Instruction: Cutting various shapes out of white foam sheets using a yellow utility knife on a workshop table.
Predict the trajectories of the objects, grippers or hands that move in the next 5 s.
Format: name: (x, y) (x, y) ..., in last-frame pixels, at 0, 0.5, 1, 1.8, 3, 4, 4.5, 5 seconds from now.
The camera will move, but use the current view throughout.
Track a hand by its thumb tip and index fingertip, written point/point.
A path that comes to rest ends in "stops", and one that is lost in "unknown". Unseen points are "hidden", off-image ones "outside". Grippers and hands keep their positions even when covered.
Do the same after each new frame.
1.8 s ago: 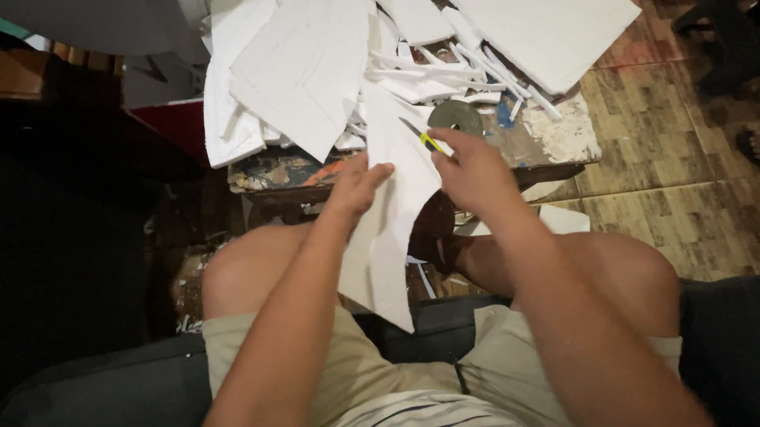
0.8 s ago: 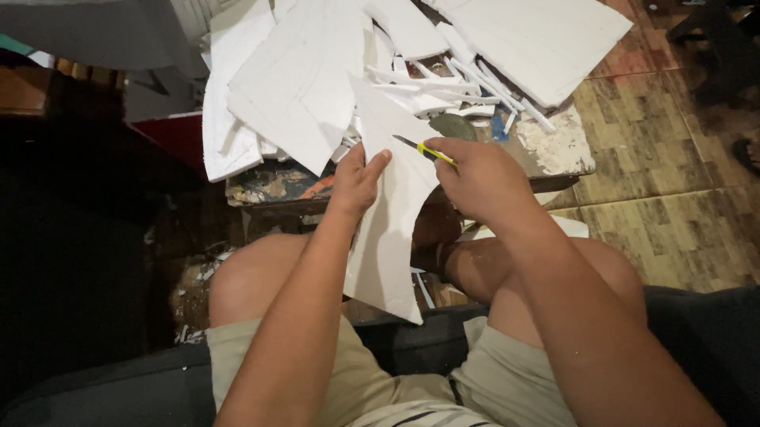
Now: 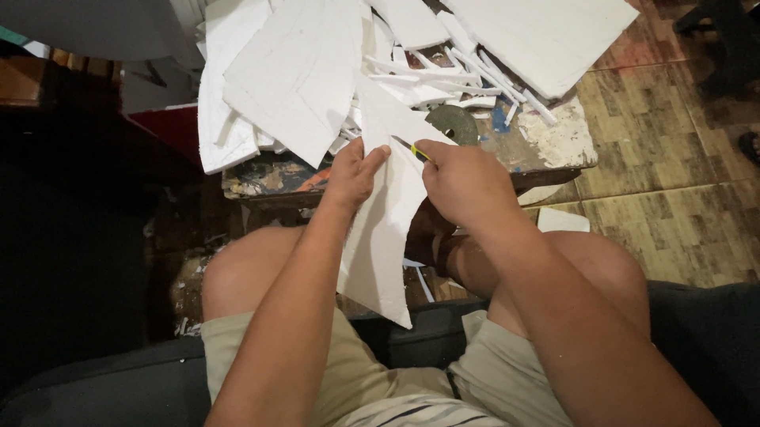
yellow utility knife: (417, 151) (415, 154) (416, 161) (414, 169) (398, 145) (417, 136) stops
right hand: (432, 165)/(419, 146) (428, 169)/(415, 151) (429, 175)/(417, 156) (428, 182)/(416, 163) (424, 149)/(427, 157) (398, 144)/(395, 130) (395, 141)/(396, 144) (397, 143)/(397, 151)

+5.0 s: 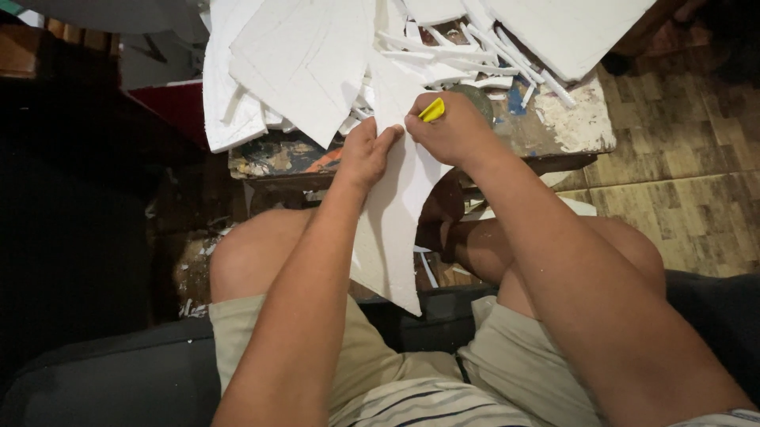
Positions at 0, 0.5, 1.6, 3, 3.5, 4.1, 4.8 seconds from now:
yellow utility knife: (431, 111) (434, 115) (440, 123) (433, 127) (436, 132) (443, 135) (447, 138)
right hand: (412, 122)/(412, 130) (417, 125)/(414, 131) (422, 132)/(419, 138) (416, 133)/(412, 142) (420, 138)/(416, 146) (423, 138)/(423, 147) (429, 142)/(424, 152)

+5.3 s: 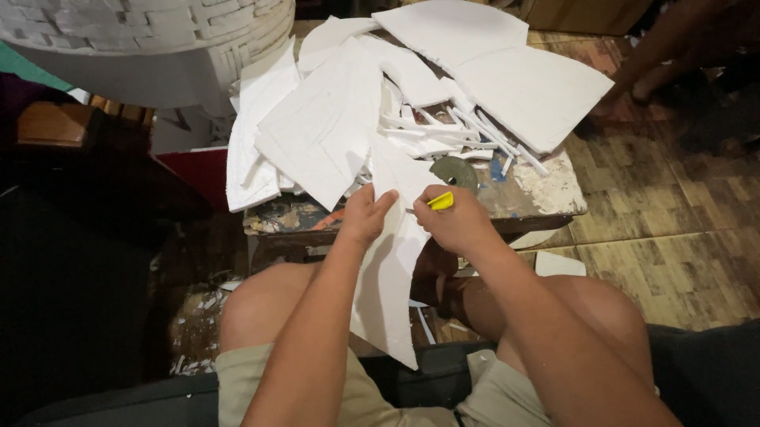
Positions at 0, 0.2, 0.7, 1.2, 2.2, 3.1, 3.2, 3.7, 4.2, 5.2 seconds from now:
curved white foam piece: (398, 231) (397, 232) (397, 231) (396, 231) (398, 201) (398, 178) stops
yellow utility knife: (438, 203) (437, 204) (434, 206) (432, 207) (434, 179) (438, 200) (435, 202) (435, 205) (434, 209) (441, 217)
left hand: (395, 189)/(387, 198) (394, 191)/(387, 199) (393, 190)/(386, 199) (393, 191)/(387, 198) (403, 178)/(391, 180) (410, 190)/(394, 185) (411, 191)/(395, 186) (409, 192)/(396, 186) (406, 192)/(393, 188) (412, 195)/(398, 188)
right hand: (419, 206)/(416, 215) (420, 207)/(416, 216) (417, 209)/(414, 217) (412, 212)/(411, 219) (416, 179)/(414, 186) (423, 195)/(416, 180) (422, 197)/(415, 184) (420, 200)/(414, 188) (423, 202)/(416, 189) (427, 212)/(422, 201)

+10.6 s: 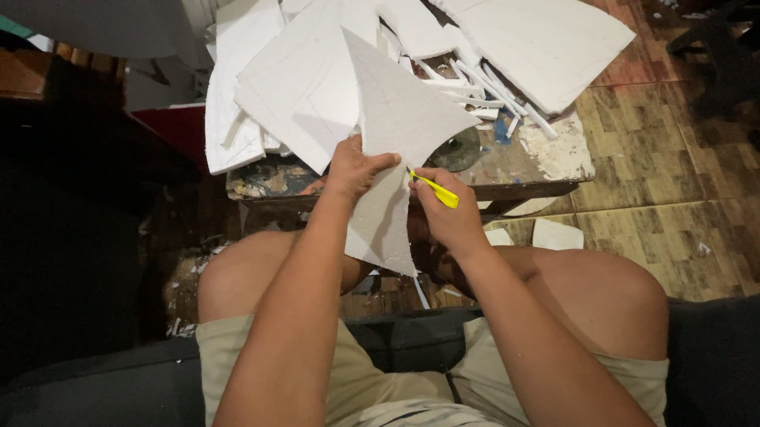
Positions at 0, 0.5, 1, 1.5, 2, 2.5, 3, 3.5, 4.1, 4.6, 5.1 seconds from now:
curved white foam piece: (388, 145) (390, 147) (390, 145) (390, 145) (390, 145) (390, 144) (390, 145) (389, 144) (388, 142) (389, 137) (388, 98)
yellow utility knife: (436, 190) (436, 190) (437, 200) (436, 209) (437, 217) (438, 217) (433, 209) (433, 209) (434, 219) (444, 207) (442, 159)
left hand: (400, 160)/(382, 148) (405, 164)/(384, 150) (401, 162)/(379, 149) (406, 161)/(384, 148) (408, 159)/(385, 147) (407, 159)/(385, 145) (407, 159)/(384, 145) (408, 155)/(385, 143) (406, 153)/(382, 142) (379, 152)/(358, 136) (408, 134)/(385, 123)
right hand: (418, 186)/(412, 174) (419, 186)/(413, 173) (423, 194)/(418, 181) (425, 201)/(420, 188) (426, 207)/(422, 193) (424, 209)/(420, 195) (421, 201)/(416, 189) (419, 200)/(416, 188) (421, 210)/(417, 196) (430, 195)/(428, 180) (430, 146)/(429, 128)

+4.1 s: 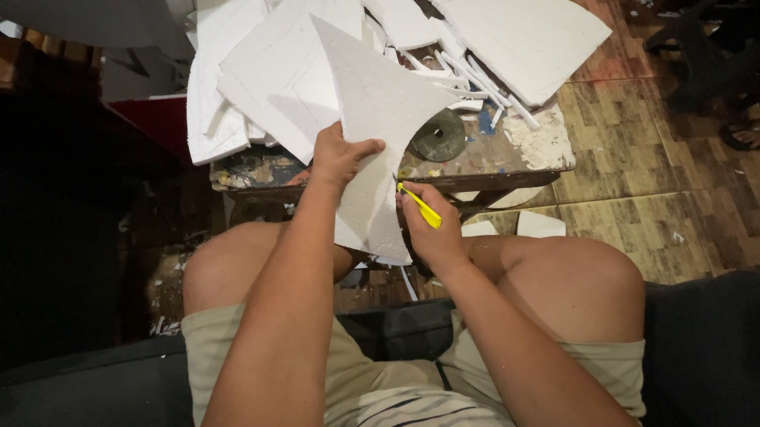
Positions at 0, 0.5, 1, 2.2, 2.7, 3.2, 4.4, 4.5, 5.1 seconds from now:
curved white foam piece: (374, 132) (375, 126) (374, 86) (377, 93) stops
yellow utility knife: (420, 206) (430, 194) (428, 146) (434, 153) (436, 152) (433, 150) (430, 155) (429, 156) (433, 168)
left hand: (392, 142)/(368, 132) (365, 141)/(344, 125) (394, 123)/(371, 112) (398, 126)/(377, 114) (391, 130)/(374, 117) stops
right hand: (407, 198)/(403, 184) (416, 182)/(413, 167) (416, 133)/(414, 116) (420, 145)/(417, 133) (424, 143)/(420, 133) (418, 141)/(415, 132) (414, 149)/(412, 138) (414, 151)/(412, 140) (421, 161)/(417, 150)

